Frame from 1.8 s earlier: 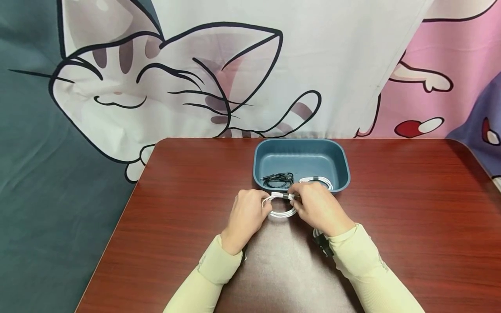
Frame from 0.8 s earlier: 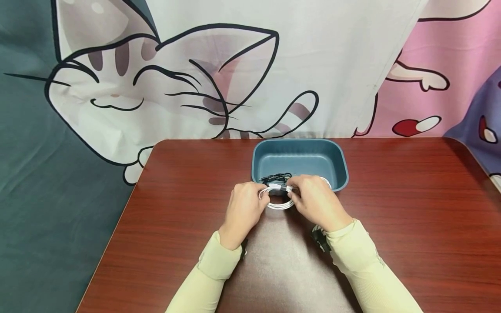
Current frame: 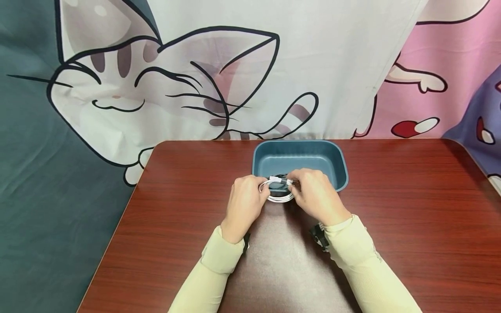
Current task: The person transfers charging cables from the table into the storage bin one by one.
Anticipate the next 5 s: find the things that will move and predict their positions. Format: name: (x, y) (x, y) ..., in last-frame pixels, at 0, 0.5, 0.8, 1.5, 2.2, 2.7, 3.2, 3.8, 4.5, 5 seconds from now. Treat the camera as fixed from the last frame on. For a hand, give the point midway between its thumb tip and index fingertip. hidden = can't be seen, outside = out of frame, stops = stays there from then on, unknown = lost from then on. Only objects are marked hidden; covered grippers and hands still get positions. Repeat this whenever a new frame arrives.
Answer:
small white coiled cable with black tie: (279, 190) (280, 186) (280, 184) (280, 178) (279, 173) (279, 170) (281, 166) (281, 163) stops
left hand: (267, 185) (268, 182) (268, 181) (267, 176) (266, 172) (263, 170) (268, 165) (266, 161) (269, 155) (268, 154)
right hand: (289, 184) (290, 180) (290, 178) (289, 173) (289, 166) (288, 163) (291, 158) (291, 154) stops

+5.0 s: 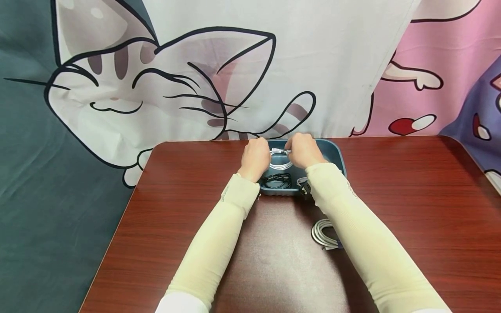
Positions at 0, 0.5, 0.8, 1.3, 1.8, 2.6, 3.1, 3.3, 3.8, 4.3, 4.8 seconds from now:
right hand: (289, 150) (289, 151) (288, 150) (288, 151) (287, 153) (285, 159) (287, 160) (283, 157) (282, 153) (282, 151) (282, 149)

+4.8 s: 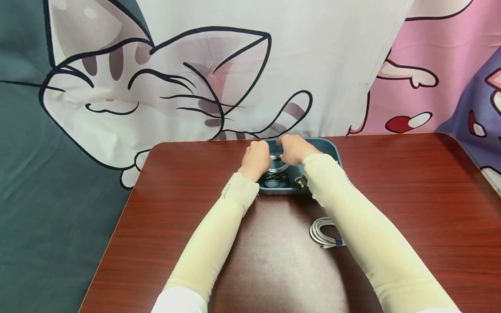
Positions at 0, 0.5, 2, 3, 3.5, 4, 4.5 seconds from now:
left hand: (266, 154) (270, 148) (280, 160) (293, 185) (304, 202) (310, 210) (312, 219)
right hand: (280, 148) (277, 150) (304, 165) (321, 192) (330, 208) (339, 219) (343, 223)

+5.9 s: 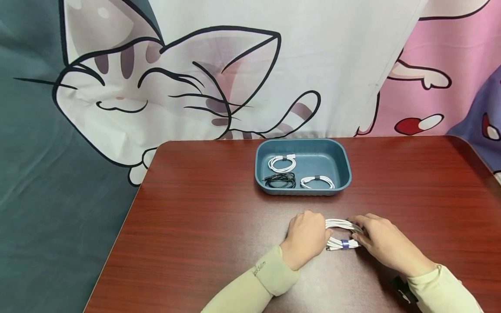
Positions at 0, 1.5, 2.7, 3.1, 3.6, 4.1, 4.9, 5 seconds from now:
large white coiled cable with purple tie: (342, 235) (343, 235) (341, 233) (341, 232) (340, 230) (339, 228) (335, 223) (335, 222)
left hand: (325, 235) (325, 234) (323, 231) (323, 231) (323, 229) (321, 226) (318, 220) (317, 219)
right hand: (351, 229) (353, 232) (354, 231) (352, 227) (351, 224) (349, 222) (347, 217) (346, 216)

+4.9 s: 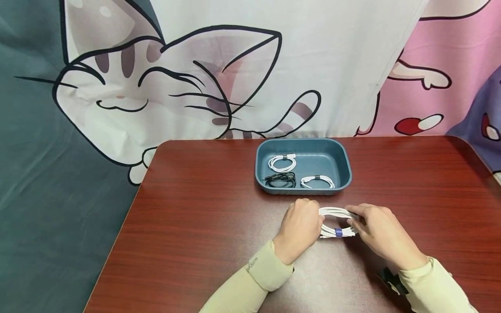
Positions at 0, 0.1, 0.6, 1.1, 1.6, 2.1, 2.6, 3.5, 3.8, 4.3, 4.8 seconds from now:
large white coiled cable with purple tie: (336, 223) (336, 222) (335, 220) (334, 216) (332, 211) (331, 207) (331, 204) (331, 198) (330, 194) (330, 190) (330, 186)
left hand: (318, 219) (317, 218) (317, 216) (317, 212) (316, 208) (315, 204) (314, 199) (315, 193) (314, 189) (314, 185) (314, 182)
right hand: (348, 216) (347, 215) (346, 213) (345, 210) (343, 205) (342, 201) (341, 197) (341, 191) (341, 188) (341, 185) (340, 180)

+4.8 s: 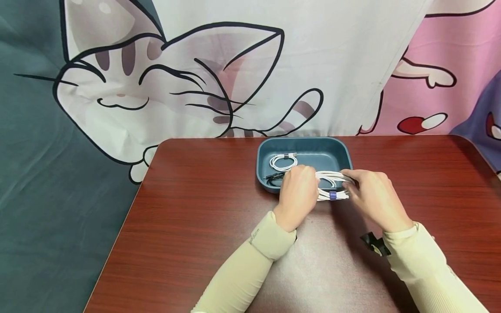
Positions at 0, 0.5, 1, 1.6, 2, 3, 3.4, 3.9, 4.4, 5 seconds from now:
large white coiled cable with purple tie: (332, 186) (331, 182) (331, 180) (329, 175) (328, 172) (326, 166) (324, 163) (323, 160) (321, 159) (317, 156)
left hand: (316, 182) (315, 179) (315, 174) (315, 169) (313, 166) (311, 157) (310, 154) (309, 149) (307, 147) (306, 139)
right hand: (342, 180) (342, 176) (342, 171) (340, 167) (340, 164) (337, 158) (334, 156) (335, 158) (332, 157) (330, 152)

